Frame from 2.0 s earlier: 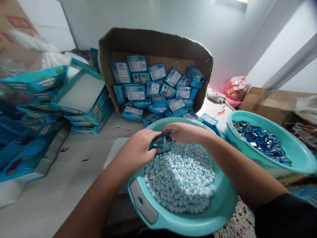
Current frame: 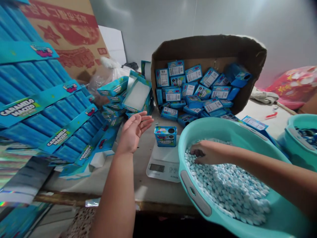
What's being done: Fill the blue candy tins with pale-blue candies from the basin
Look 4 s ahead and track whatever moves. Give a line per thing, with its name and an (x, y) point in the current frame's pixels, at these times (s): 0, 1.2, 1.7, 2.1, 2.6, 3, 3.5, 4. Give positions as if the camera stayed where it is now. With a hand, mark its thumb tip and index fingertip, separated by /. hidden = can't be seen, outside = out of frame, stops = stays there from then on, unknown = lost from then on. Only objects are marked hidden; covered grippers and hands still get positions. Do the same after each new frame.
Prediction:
left hand: (141, 115)/(146, 114) (132, 115)/(138, 116) (139, 116)/(144, 117) unknown
right hand: (197, 162)/(193, 157) (199, 156)/(197, 155) (172, 129)/(170, 129) (172, 133)/(164, 133) (246, 144)/(246, 129) (247, 133)/(239, 124) (212, 185)/(197, 175) (193, 134)/(188, 136)

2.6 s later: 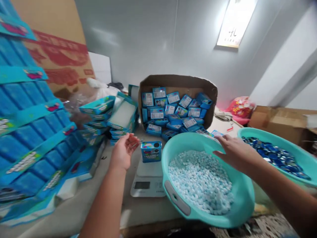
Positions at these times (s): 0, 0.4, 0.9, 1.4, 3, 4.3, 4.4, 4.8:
left hand: (129, 135)/(132, 136) (132, 136)/(135, 135) (131, 136)/(134, 137) (130, 136)/(134, 137) (136, 140)/(145, 140) (125, 134)/(129, 135) stops
right hand: (213, 151)/(212, 140) (214, 143)/(208, 136) (194, 191)/(181, 185) (175, 146)/(171, 149) (185, 169)/(178, 161) (180, 159)/(178, 158) (170, 147)/(168, 146) (153, 145)/(151, 144)

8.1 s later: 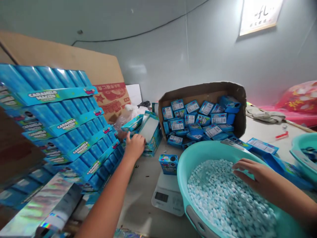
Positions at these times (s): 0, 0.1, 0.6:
blue cardboard display tray with white interior: (149, 129) (149, 128) (121, 117)
left hand: (145, 142)/(146, 141) (142, 143)/(145, 140) (129, 140)/(131, 137)
right hand: (234, 169)/(231, 172) (234, 170)/(231, 173) (234, 173)/(233, 178)

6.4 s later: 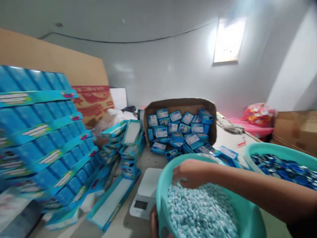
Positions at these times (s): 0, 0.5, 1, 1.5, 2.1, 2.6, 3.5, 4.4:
blue candy tin: hidden hidden (178, 157) (177, 146) (183, 157) (182, 157) (183, 163) (184, 169)
handful of pale-blue candies: hidden hidden hidden hidden hidden (185, 199) (194, 155) (189, 150)

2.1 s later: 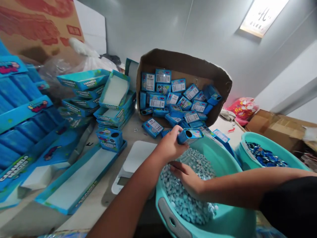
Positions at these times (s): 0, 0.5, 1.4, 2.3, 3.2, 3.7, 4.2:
blue candy tin: (190, 136) (189, 136) (188, 142) (189, 149) (189, 150) (188, 148) (187, 142)
handful of pale-blue candies: hidden (183, 180) (214, 137) (201, 129) (200, 132) (200, 129) (192, 139)
left hand: (187, 146)/(185, 135) (187, 145)/(185, 136) (185, 152)/(183, 141) (185, 158)/(191, 148) (184, 157)/(190, 149) (186, 156)/(192, 145) (181, 151)/(186, 132)
right hand: (169, 166)/(162, 165) (175, 157)/(163, 174) (215, 121)/(211, 120) (204, 117)/(203, 118) (207, 116)/(205, 122) (208, 115)/(205, 123) (204, 154)/(203, 154)

